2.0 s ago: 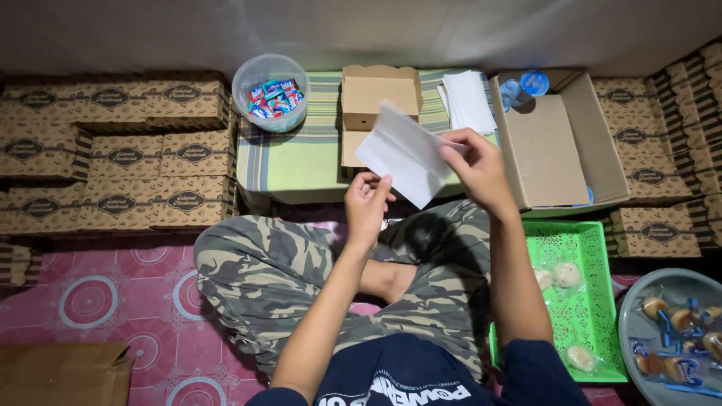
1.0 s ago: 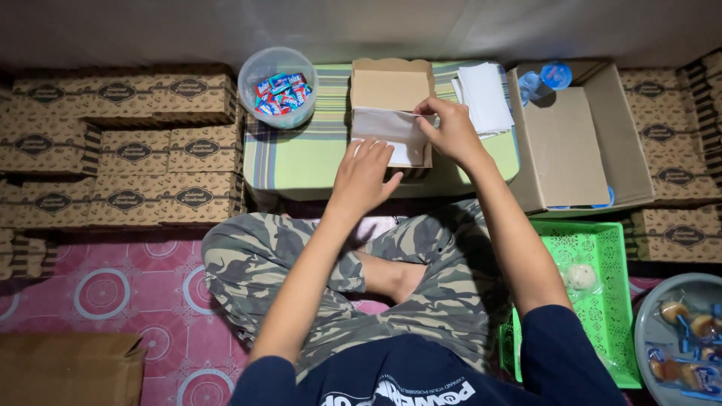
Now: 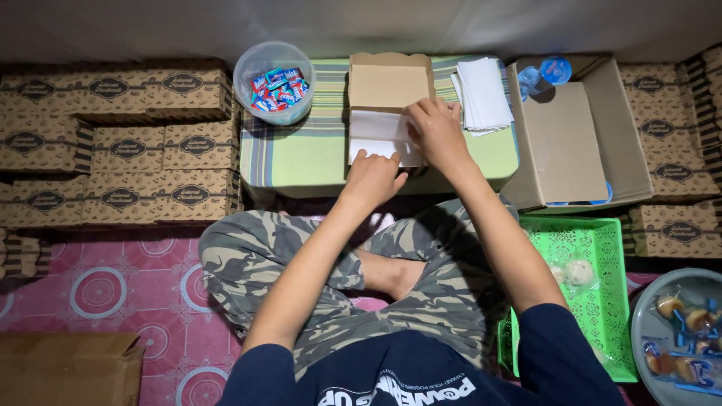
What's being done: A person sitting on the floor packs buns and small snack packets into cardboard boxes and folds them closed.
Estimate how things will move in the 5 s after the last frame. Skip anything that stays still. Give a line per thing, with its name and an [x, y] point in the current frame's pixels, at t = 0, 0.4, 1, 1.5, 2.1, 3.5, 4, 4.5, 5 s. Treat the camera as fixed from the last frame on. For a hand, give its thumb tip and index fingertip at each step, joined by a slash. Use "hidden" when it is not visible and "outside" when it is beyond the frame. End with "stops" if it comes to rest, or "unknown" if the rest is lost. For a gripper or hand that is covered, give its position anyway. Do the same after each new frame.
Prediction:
white paper napkin: [380, 135] [382, 131] [364, 143] [377, 142] [363, 141] [378, 139] stops
water cup with blue lid: [554, 72] [554, 72] [554, 72] [554, 72] [554, 72] [554, 72] [554, 72] [555, 58] [581, 52]
left hand: [402, 176]/[392, 159] [395, 178]/[388, 171] [393, 181]/[383, 173] [392, 181]/[384, 175] [390, 182]/[384, 178] [346, 142]/[342, 119] [347, 141]/[339, 113] [360, 135]/[346, 109] [352, 136]/[339, 111]
right hand: [410, 128]/[407, 115] [404, 148]/[400, 142] [381, 146]/[362, 130] [403, 143]/[406, 132] [377, 143]/[364, 126] [424, 148]/[422, 142] [561, 88]/[569, 77] [533, 82]/[554, 61] [561, 70]/[590, 55]

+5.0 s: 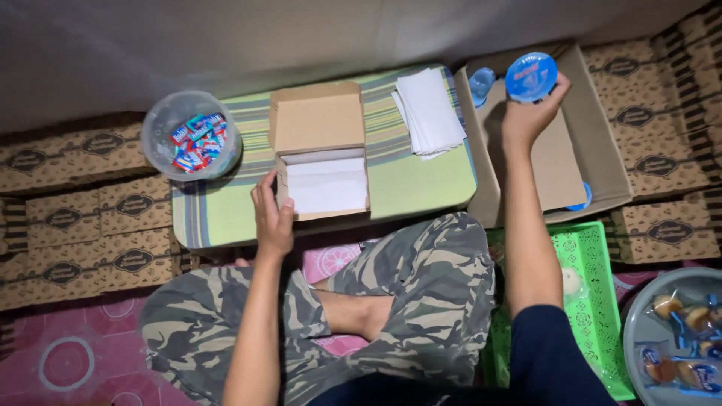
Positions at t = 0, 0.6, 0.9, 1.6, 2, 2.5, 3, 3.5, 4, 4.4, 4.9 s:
water cup with blue lid: [530, 79] [341, 170] [267, 218] [287, 196] [293, 197] stops
left hand: [289, 201]/[276, 171] [284, 211]/[275, 180] [275, 210]/[269, 179] [279, 209]/[269, 180] [279, 208]/[270, 179] [271, 206]/[267, 178] [269, 205]/[264, 175] [271, 205]/[266, 173] stops
right hand: [518, 90]/[545, 74] [343, 133]/[378, 130] [271, 201]/[302, 178] [275, 195]/[309, 176] [279, 199]/[308, 182] [298, 187]/[317, 167] [524, 171]/[524, 169] [516, 178]/[513, 178] [516, 177]/[519, 176] [524, 182]/[528, 175] [545, 162]/[544, 156]

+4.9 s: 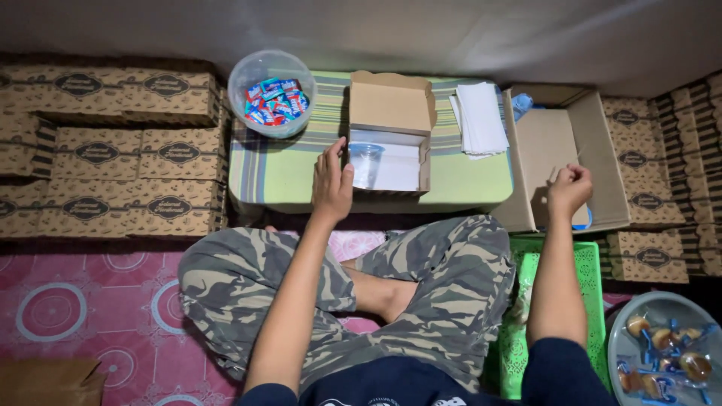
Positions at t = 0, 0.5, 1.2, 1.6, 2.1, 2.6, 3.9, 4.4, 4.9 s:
thin clear straw: [552, 177] [383, 129] [382, 138] hidden hidden hidden hidden hidden hidden
white bun in clear wrap: [572, 372] [572, 372] [572, 372] [572, 372] [572, 372] [572, 372] [497, 212] [415, 232] [406, 229]
left hand: [350, 166]/[345, 140] [348, 167]/[343, 140] [349, 167]/[346, 141] [351, 166]/[343, 145] [380, 197]/[349, 142] [376, 192]/[352, 147] [372, 190]/[339, 146] [413, 229]/[407, 185] [376, 200]/[389, 201]
right hand: [572, 171]/[571, 166] [409, 140]/[402, 130] [410, 146]/[405, 146] [415, 189]/[439, 166] [409, 191]/[431, 167] [487, 209]/[503, 192] [501, 216]/[500, 188] [417, 234]/[419, 205] [419, 197]/[409, 205]

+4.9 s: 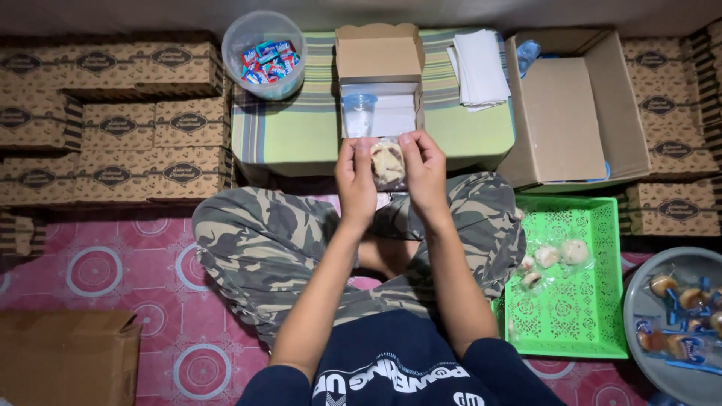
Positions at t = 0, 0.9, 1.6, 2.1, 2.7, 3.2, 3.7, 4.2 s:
white bun in clear wrap: [387, 164] [396, 172] [400, 144] [381, 149] [389, 146] [399, 110] [391, 128] [393, 124]
left hand: [360, 140]/[375, 143] [371, 148]/[379, 146] [418, 173]/[382, 126] [384, 173]/[369, 123] [383, 167]/[375, 141] [378, 122]/[385, 103] [377, 131]/[384, 116] [381, 131]/[386, 132]
right hand: [404, 136]/[394, 145] [362, 208]/[398, 142] [381, 158]/[405, 118] [398, 176]/[401, 118] [403, 175]/[391, 121] [406, 134]/[403, 91] [402, 141]/[402, 116] [405, 126]/[411, 120]

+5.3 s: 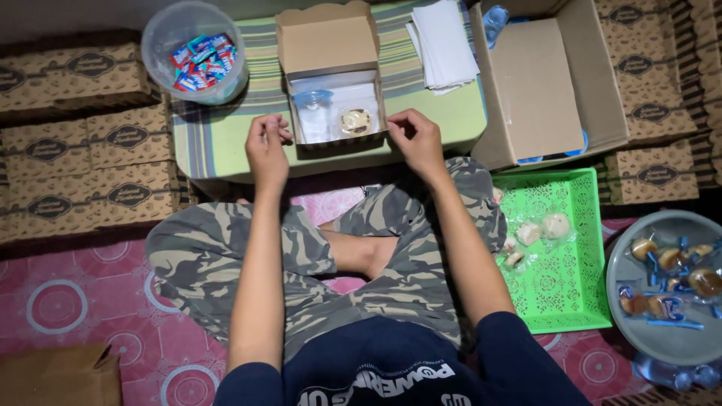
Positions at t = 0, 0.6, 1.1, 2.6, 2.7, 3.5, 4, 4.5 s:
blue vanilla snack packet: [650, 304] [650, 304] [679, 306] [326, 117] [325, 112] [337, 96] [344, 102] [341, 102]
left hand: [269, 119]/[280, 118] [261, 124]/[262, 127] [258, 124]/[263, 131] [314, 125]/[315, 122] [300, 117]/[313, 132] [309, 94]/[311, 93] [325, 109]/[323, 98] [337, 114]/[335, 87]
right hand: [389, 127]/[388, 122] [538, 161]/[542, 156] [619, 285]/[647, 290] [359, 129]/[371, 96] [355, 117]/[362, 96] [374, 87]/[373, 84] [373, 94]/[375, 87] [365, 110]/[358, 90]

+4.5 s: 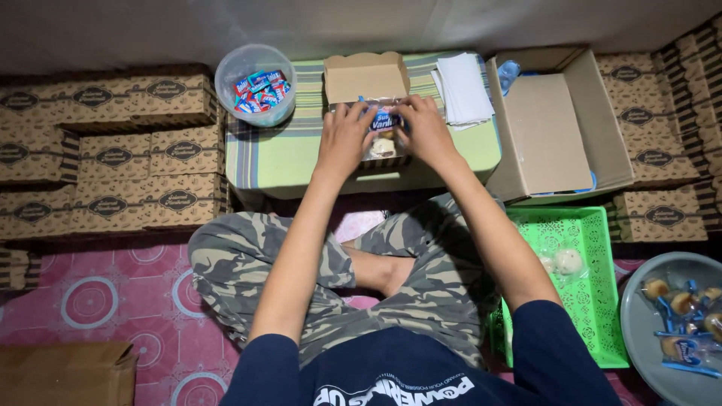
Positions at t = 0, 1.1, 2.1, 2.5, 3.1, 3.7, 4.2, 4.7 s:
small blue candy: hidden hidden hidden hidden [264, 59] [327, 95] [357, 125] [376, 105]
left hand: [375, 132]/[376, 109] [315, 121]/[317, 119] [333, 139]/[327, 126] [259, 79]/[260, 71] [257, 69]/[254, 61] [316, 103]/[321, 89] [338, 124]/[350, 127] [326, 130]/[328, 129]
right hand: [398, 131]/[394, 113] [427, 111]/[431, 101] [407, 125]/[406, 99] [417, 117]/[409, 108] [416, 115]/[409, 108] [409, 127]/[406, 119] [368, 129]/[372, 122] [382, 109]/[389, 97]

